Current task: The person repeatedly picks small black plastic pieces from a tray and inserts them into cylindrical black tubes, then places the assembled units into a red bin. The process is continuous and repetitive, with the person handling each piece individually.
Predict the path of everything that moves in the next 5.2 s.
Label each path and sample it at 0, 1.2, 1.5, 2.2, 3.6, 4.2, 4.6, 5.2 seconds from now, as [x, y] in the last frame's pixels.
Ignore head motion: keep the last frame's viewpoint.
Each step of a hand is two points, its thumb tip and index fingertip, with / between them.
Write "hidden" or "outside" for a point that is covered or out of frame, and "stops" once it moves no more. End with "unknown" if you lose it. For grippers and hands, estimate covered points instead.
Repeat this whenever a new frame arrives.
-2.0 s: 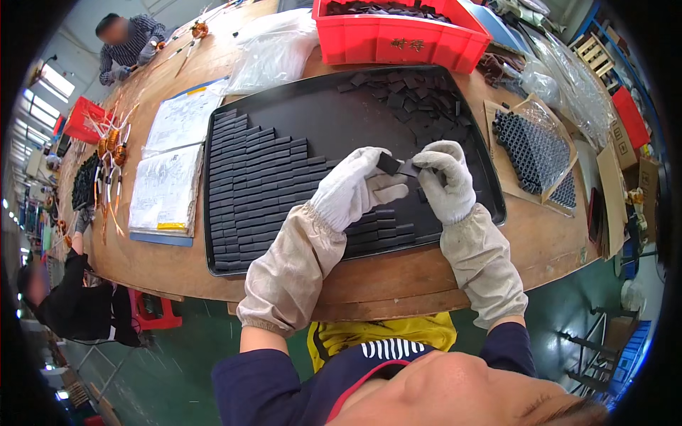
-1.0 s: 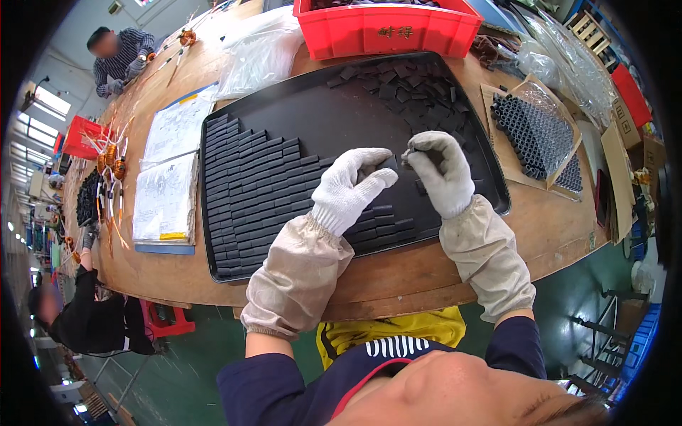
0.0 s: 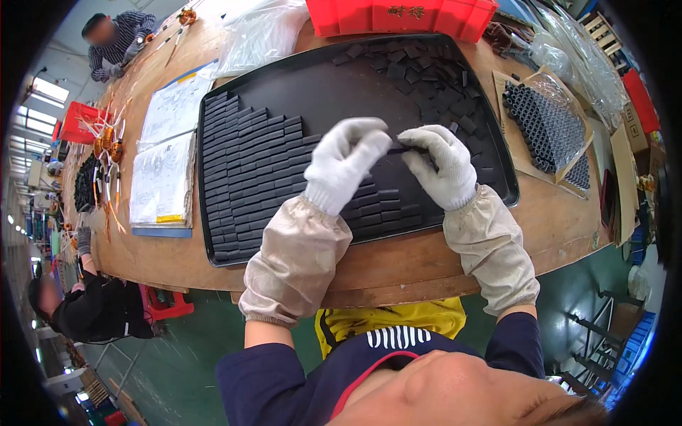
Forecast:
black sleeve piece: hidden [366, 125] [390, 141] [395, 147] [392, 180] hidden hidden hidden
dark grey cylindrical tube: hidden [454, 128] [410, 145] [422, 134] hidden hidden hidden hidden
left hand: [383, 137]/[381, 128] [368, 135]/[370, 111] [384, 153]/[390, 136] [391, 159]/[388, 146] [377, 133]/[375, 124] [379, 135]/[382, 128] [379, 136]/[383, 130] [383, 140]/[387, 133]
right hand: [408, 159]/[405, 141] [437, 130]/[440, 113] [408, 157]/[404, 136] [423, 146]/[423, 123] [411, 180]/[398, 169] [444, 163]/[448, 139] [432, 182]/[429, 152] [471, 126]/[475, 107]

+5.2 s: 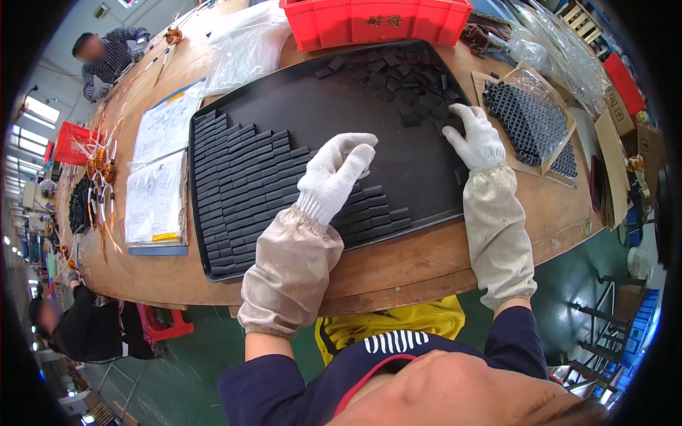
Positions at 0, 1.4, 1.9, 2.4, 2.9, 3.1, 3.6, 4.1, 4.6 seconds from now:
black sleeve piece: hidden hidden [350, 180] [364, 172] [379, 165] [385, 162] [385, 160] [386, 160] [379, 180]
dark grey cylindrical tube: hidden hidden [500, 105] hidden hidden hidden [400, 155] [394, 159] hidden
left hand: [367, 148]/[370, 141] [361, 158]/[374, 137] [358, 150]/[381, 139] [377, 155]/[385, 149] [388, 164]/[385, 155] [390, 169]/[387, 159] [387, 166]/[385, 158] [387, 167]/[386, 161] [336, 130]/[362, 133]
right hand: [452, 127]/[455, 108] [496, 115]/[498, 102] [493, 105]/[499, 97] [392, 180]/[387, 169] [411, 166]/[400, 158] [410, 164]/[400, 156] [403, 164]/[404, 151] [398, 172]/[397, 155] [391, 183]/[381, 172]

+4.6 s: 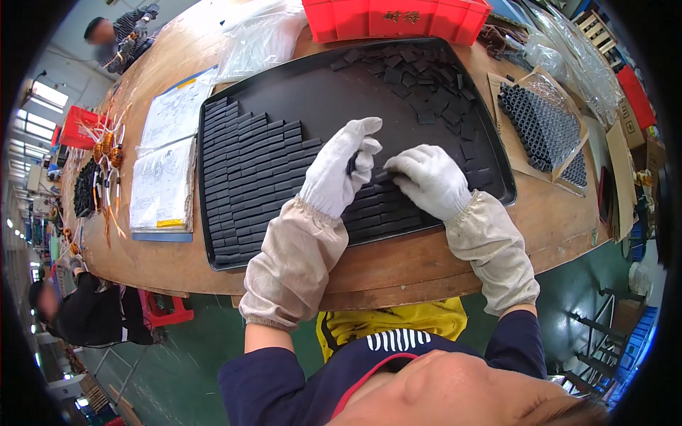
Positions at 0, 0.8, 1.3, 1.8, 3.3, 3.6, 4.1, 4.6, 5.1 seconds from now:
black sleeve piece: hidden [384, 171] [404, 168] [404, 154] [398, 159] [405, 163] [406, 200] hidden hidden
black sleeve piece: hidden hidden hidden hidden hidden hidden hidden [383, 176] [404, 164]
left hand: [350, 123]/[376, 127] [389, 181]/[397, 132] [395, 165]/[405, 161] [395, 161]/[403, 156] [401, 168]/[400, 157] [403, 168]/[401, 154] [368, 136]/[393, 139] [365, 135]/[399, 132] [399, 168]/[402, 161]
right hand: [403, 180]/[393, 168] [395, 191]/[394, 163] [412, 171]/[409, 160] [471, 119]/[474, 106] [415, 169]/[416, 157] [417, 173]/[414, 155] [424, 200]/[412, 192] [395, 191]/[392, 161] [413, 177]/[414, 162]

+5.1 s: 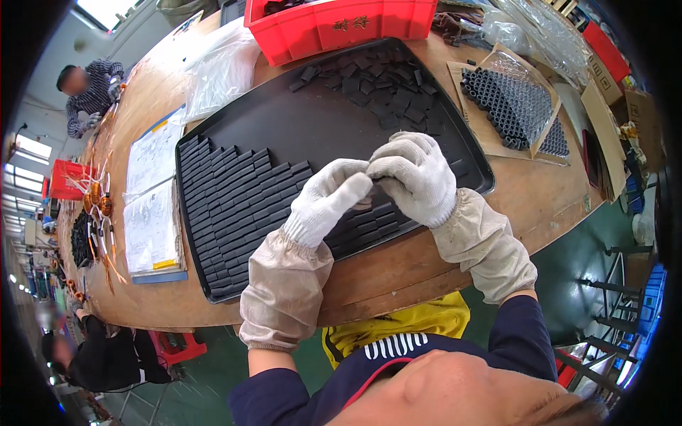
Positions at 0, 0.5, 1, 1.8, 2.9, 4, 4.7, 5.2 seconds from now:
black sleeve piece: [371, 174] [367, 168] [366, 168] [370, 174] [379, 194] hidden hidden hidden
left hand: [365, 179]/[369, 170] [362, 176]/[366, 163] [359, 176]/[365, 164] [365, 179]/[370, 168] [338, 155]/[349, 147] [341, 85]/[336, 63] [329, 50]/[334, 33] [336, 101]/[341, 85]
right hand: [382, 185]/[378, 171] [466, 106]/[471, 98] [491, 114]/[498, 110] [391, 171]/[392, 156] [392, 183]/[380, 182] [374, 177]/[362, 174] [373, 178]/[362, 174] [388, 140]/[397, 122]

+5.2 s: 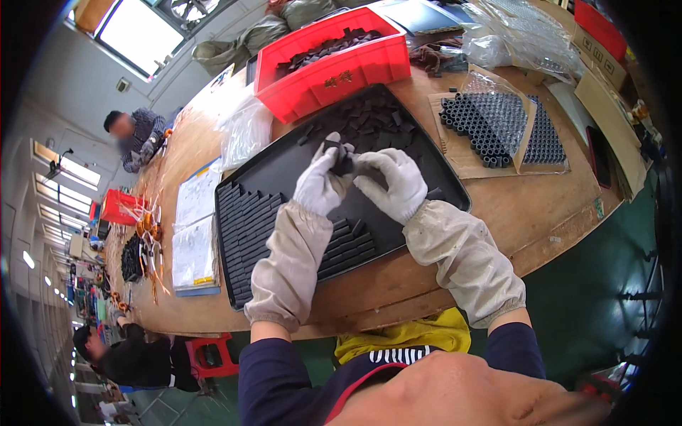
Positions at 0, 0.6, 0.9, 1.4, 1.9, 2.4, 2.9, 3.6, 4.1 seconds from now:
handful of black sleeve pieces: [341, 161] [356, 189] [366, 202] [368, 204] [371, 208] [363, 198] [362, 191] stops
left hand: [327, 151]/[331, 137] [339, 171]/[359, 168] [355, 178]/[369, 175] [362, 179]/[379, 172] [364, 183]/[382, 173] [353, 180]/[365, 168] [348, 178]/[366, 162] [353, 183]/[354, 165] [350, 180]/[356, 161]
right hand: [361, 179]/[364, 164] [379, 173]/[376, 157] [375, 186]/[371, 174] [380, 187]/[376, 176] [385, 164]/[379, 166] [392, 162]/[383, 153] [377, 200]/[370, 197] [376, 190]/[370, 184] [375, 192]/[367, 187]

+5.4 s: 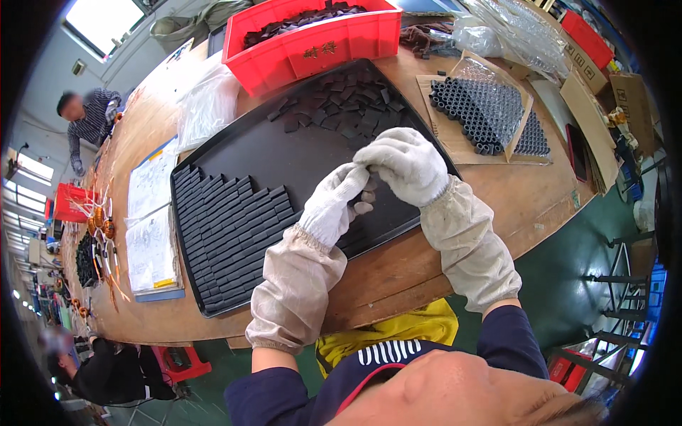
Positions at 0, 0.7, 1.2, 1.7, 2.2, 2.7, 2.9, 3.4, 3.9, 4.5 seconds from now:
handful of black sleeve pieces: [357, 198] hidden hidden hidden [299, 177] [325, 176] [346, 184] [349, 191] stops
black sleeve piece: [364, 167] [365, 157] [370, 166] [369, 163] [346, 208] hidden hidden hidden hidden hidden
left hand: [358, 167]/[369, 166] [355, 166]/[363, 157] [367, 172]/[369, 163] [365, 169]/[365, 161] [285, 150]/[302, 143] [298, 146]/[333, 143] [318, 147]/[353, 149] [342, 164]/[365, 161] [351, 165]/[365, 166] [346, 161]/[362, 169]
right hand: [377, 169]/[363, 158] [466, 127]/[472, 121] [389, 158]/[391, 149] [380, 167]/[372, 153] [356, 201]/[347, 191] [363, 175]/[357, 167] [365, 171]/[360, 155] [374, 165]/[372, 156] [375, 162]/[372, 153] [455, 118]/[458, 111]

